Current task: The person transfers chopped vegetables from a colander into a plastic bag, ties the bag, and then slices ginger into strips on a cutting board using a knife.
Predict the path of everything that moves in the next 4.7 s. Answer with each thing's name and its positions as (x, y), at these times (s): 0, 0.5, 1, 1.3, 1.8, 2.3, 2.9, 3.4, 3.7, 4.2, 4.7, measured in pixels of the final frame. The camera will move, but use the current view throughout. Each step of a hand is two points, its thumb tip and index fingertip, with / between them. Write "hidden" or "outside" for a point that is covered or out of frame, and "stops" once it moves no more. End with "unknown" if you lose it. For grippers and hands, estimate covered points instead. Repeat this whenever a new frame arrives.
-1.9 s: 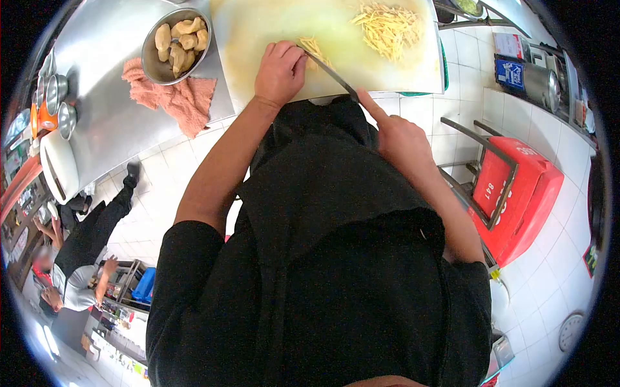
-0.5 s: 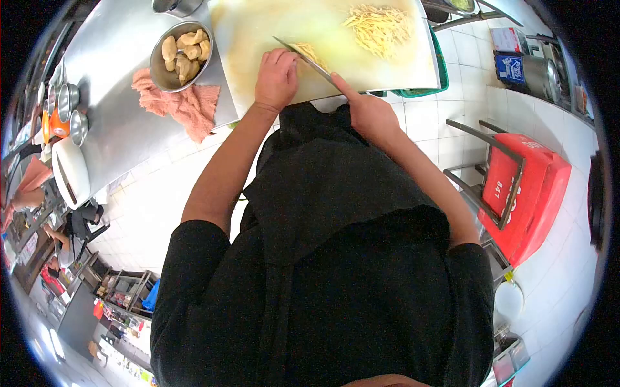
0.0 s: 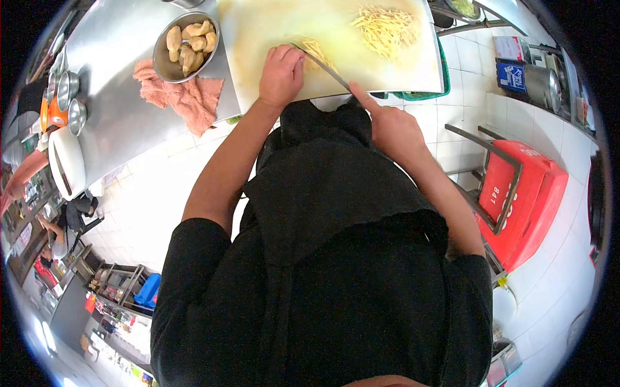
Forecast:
long kitchen knife with black handle: (331, 73) (321, 62) (329, 73) (324, 68) (327, 71) (331, 73) (329, 73) (326, 70) (314, 60) (407, 42) (423, 60)
small bunch of ginger strips: (311, 53) (309, 49) (310, 53) (311, 51) (309, 52) (311, 53) (311, 52) (310, 51) (312, 50) (382, 32) (400, 37)
right hand: (381, 124)/(353, 83) (362, 102)/(342, 69) (377, 124)/(351, 84) (366, 112)/(343, 79) (370, 114)/(347, 82) (380, 123)/(352, 83) (378, 124)/(349, 83) (375, 119)/(348, 81) (356, 103)/(335, 71) (419, 87)/(419, 52) (436, 109)/(456, 74)

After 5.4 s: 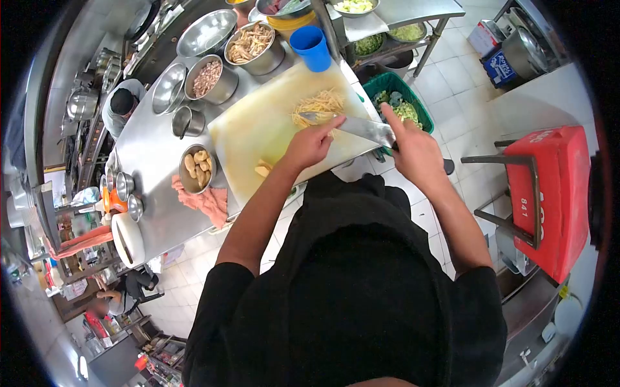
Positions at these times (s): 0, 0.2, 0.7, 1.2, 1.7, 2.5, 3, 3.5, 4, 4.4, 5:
long kitchen knife with black handle: (358, 127) (387, 127) (362, 117) (302, 159) (289, 167) (289, 164) (290, 164) (291, 164) (291, 165) (291, 165) (280, 170)
left hand: (330, 139)/(342, 117) (318, 131)/(325, 106) (278, 131)/(279, 121) (257, 176)/(255, 173) (260, 174)/(257, 170) (260, 175)/(257, 167) (259, 180)/(255, 175) (255, 190)/(249, 180) (255, 191)/(253, 184) (254, 193)/(252, 187) (256, 169)/(254, 168)
right hand: (400, 147)/(386, 105) (427, 152)/(418, 109) (393, 154)/(388, 133) (337, 182)/(325, 163) (315, 195)/(305, 170) (317, 192)/(307, 168) (317, 192)/(308, 169) (319, 193)/(309, 169) (318, 193)/(309, 170) (317, 193)/(309, 170) (315, 195)/(295, 174)

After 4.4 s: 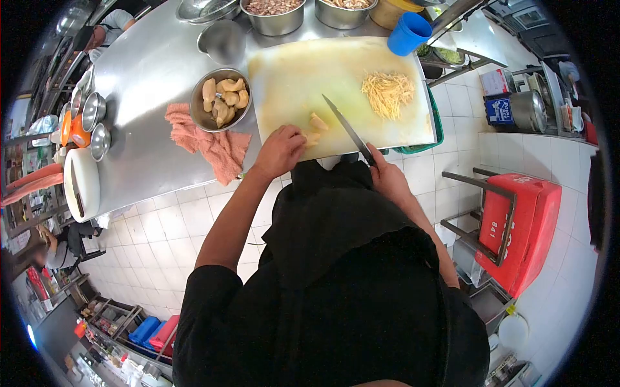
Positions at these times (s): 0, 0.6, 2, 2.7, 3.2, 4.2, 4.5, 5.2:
long kitchen knife with black handle: (352, 132) (342, 133) (339, 136) (338, 135) (336, 134) (335, 133) stops
left hand: (302, 149)/(304, 142) (313, 122)/(312, 120) stops
right hand: (373, 169)/(372, 143) (374, 171)/(362, 143) (379, 180)/(356, 146) (376, 177)/(356, 146) (375, 178)/(354, 146) (369, 176)/(351, 146) (373, 175)/(353, 143) (367, 172)/(348, 141)

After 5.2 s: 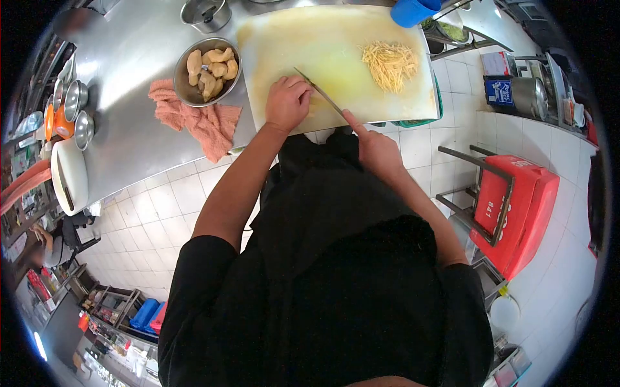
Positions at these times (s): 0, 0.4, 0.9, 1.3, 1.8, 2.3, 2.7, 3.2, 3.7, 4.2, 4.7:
right hand: (367, 147)/(348, 113) (375, 153)/(352, 117) (379, 156)/(357, 119) (366, 146)/(348, 111) (371, 152)/(350, 117) (372, 151)/(352, 116) (372, 149)/(351, 111) (379, 155)/(355, 118) (379, 151)/(354, 114) (373, 147)/(353, 111) (372, 147)/(353, 112)

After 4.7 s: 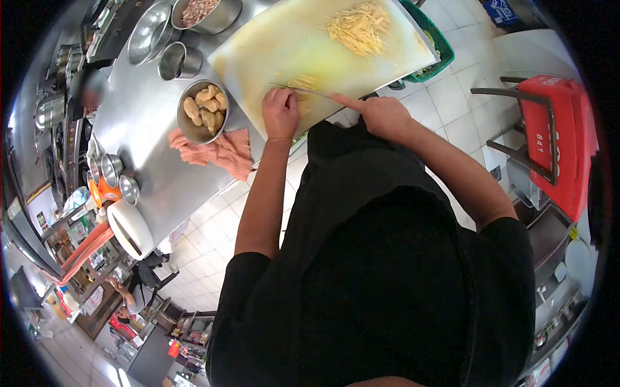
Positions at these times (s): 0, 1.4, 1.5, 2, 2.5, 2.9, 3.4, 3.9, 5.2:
right hand: (372, 119)/(336, 93) (369, 114)/(330, 94) (371, 114)/(331, 95) (369, 107)/(332, 92) (368, 112)/(330, 92) (366, 112)/(334, 95) (363, 106)/(326, 91) (370, 108)/(333, 94) (366, 117)/(328, 93)

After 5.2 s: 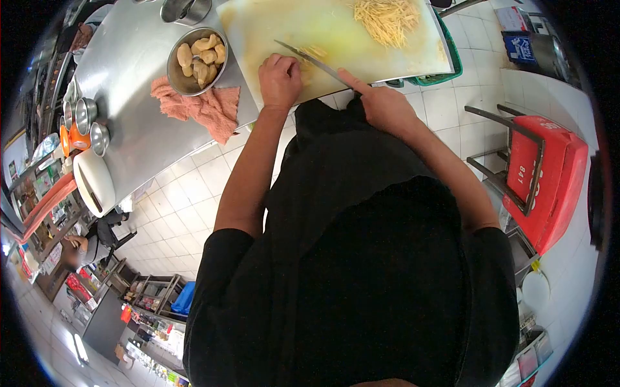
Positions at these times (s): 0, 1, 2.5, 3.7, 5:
long kitchen knife with black handle: (321, 66) (322, 58) (490, 72) (429, 57) (392, 62)
small stack of ginger slices: (306, 76) (306, 76) (306, 76) (306, 76) (332, 60)
left hand: (296, 65)/(296, 65) (283, 78)/(280, 72) (389, 32)/(398, 5) (377, 51)/(365, 19) (324, 64)/(320, 56)
right hand: (373, 104)/(341, 70) (354, 85)/(336, 55) (512, 121)/(524, 85) (460, 96)/(449, 67) (433, 94)/(418, 69)

